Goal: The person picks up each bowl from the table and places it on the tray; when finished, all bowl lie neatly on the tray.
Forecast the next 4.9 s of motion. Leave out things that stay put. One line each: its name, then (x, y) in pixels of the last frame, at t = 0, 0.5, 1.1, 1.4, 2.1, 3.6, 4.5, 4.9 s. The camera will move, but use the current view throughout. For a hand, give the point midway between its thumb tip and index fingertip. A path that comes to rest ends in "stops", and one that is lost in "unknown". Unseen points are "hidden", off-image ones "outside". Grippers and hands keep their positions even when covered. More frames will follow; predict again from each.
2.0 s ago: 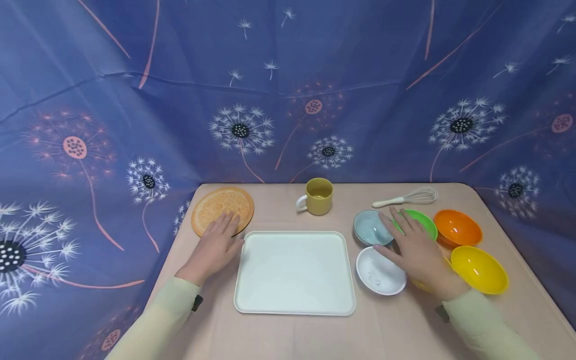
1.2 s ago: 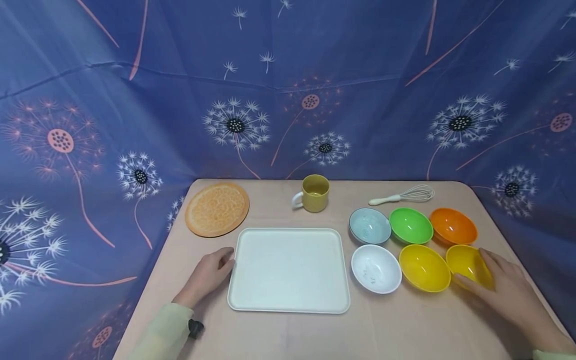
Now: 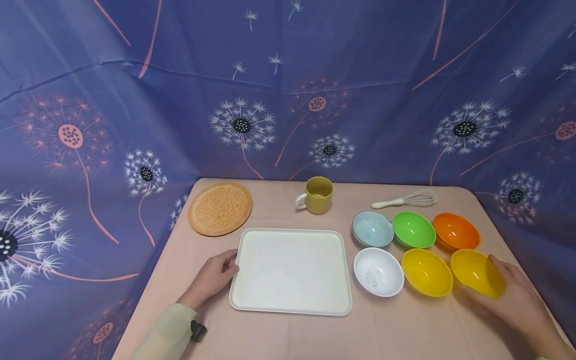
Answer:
yellow plastic bowl: (478, 274) (467, 259) (417, 238) (386, 231) (310, 232) (250, 239) stops
right hand: (492, 272) (477, 255) (425, 235) (393, 229) (317, 230) (255, 238) (390, 213) (455, 223)

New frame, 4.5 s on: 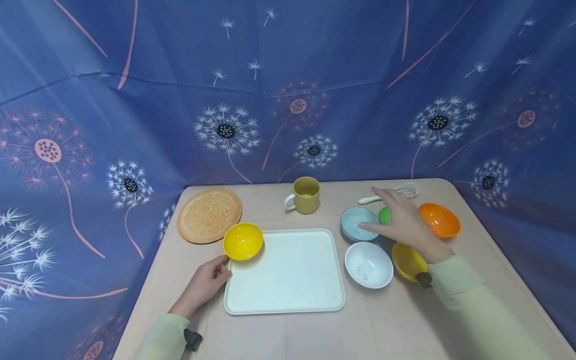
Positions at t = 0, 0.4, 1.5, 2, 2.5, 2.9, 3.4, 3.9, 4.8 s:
orange plastic bowl: (439, 220) (439, 220) hidden hidden (450, 217) (441, 213) (398, 215) (341, 228) (274, 270)
right hand: (373, 207) (435, 213) unknown

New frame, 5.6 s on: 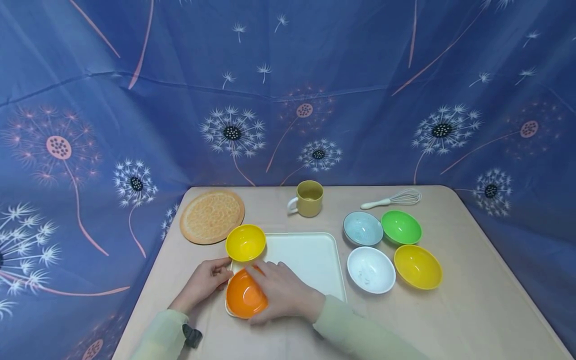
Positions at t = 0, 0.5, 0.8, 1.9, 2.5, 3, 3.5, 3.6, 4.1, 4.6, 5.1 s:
yellow plastic bowl: (418, 267) (418, 267) (418, 267) (418, 267) (418, 267) (422, 265) (420, 266) (419, 266) (422, 267) (427, 259) (404, 243)
right hand: (250, 296) (242, 300) (242, 299) (378, 250) (424, 259) (426, 268) (425, 269) (425, 270) (430, 268) (434, 257) (411, 241)

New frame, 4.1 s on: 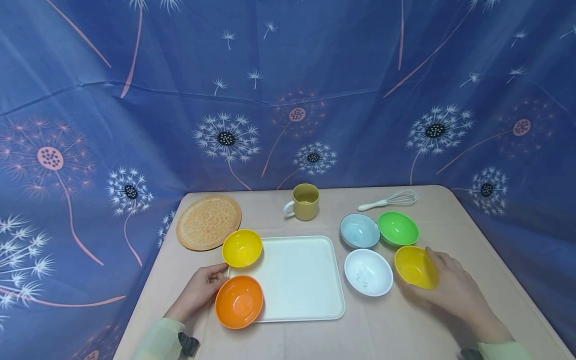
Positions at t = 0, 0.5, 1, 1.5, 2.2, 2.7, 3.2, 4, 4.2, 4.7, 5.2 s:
yellow plastic bowl: (417, 268) (421, 260) (398, 245) (353, 233) (297, 239) (284, 245) stops
right hand: (426, 269) (430, 258) (406, 243) (361, 232) (302, 239) (290, 246) (286, 248) (335, 227) (366, 219) (402, 226) (403, 228)

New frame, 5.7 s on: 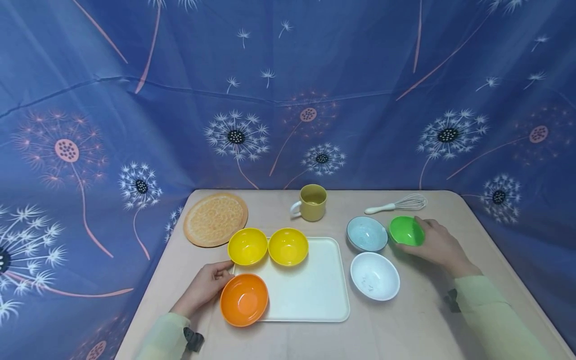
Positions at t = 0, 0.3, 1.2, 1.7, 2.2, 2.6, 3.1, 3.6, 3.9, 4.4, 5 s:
green plastic bowl: (407, 233) (413, 232) (371, 245) (331, 269) (302, 292) (290, 298) stops
right hand: (416, 232) (423, 231) (378, 244) (335, 268) (304, 294) (292, 301) (286, 301) (303, 292) (344, 276) (379, 278) (379, 276)

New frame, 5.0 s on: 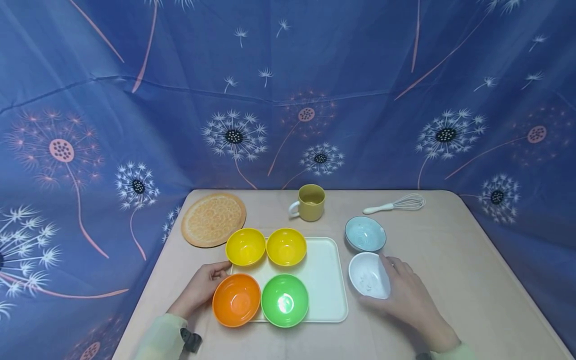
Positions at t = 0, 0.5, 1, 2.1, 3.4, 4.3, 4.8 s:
white bowl: (370, 276) (368, 276) (345, 286) (331, 296) stops
right hand: (378, 276) (376, 276) (353, 286) (336, 298) (372, 236) (371, 234) unknown

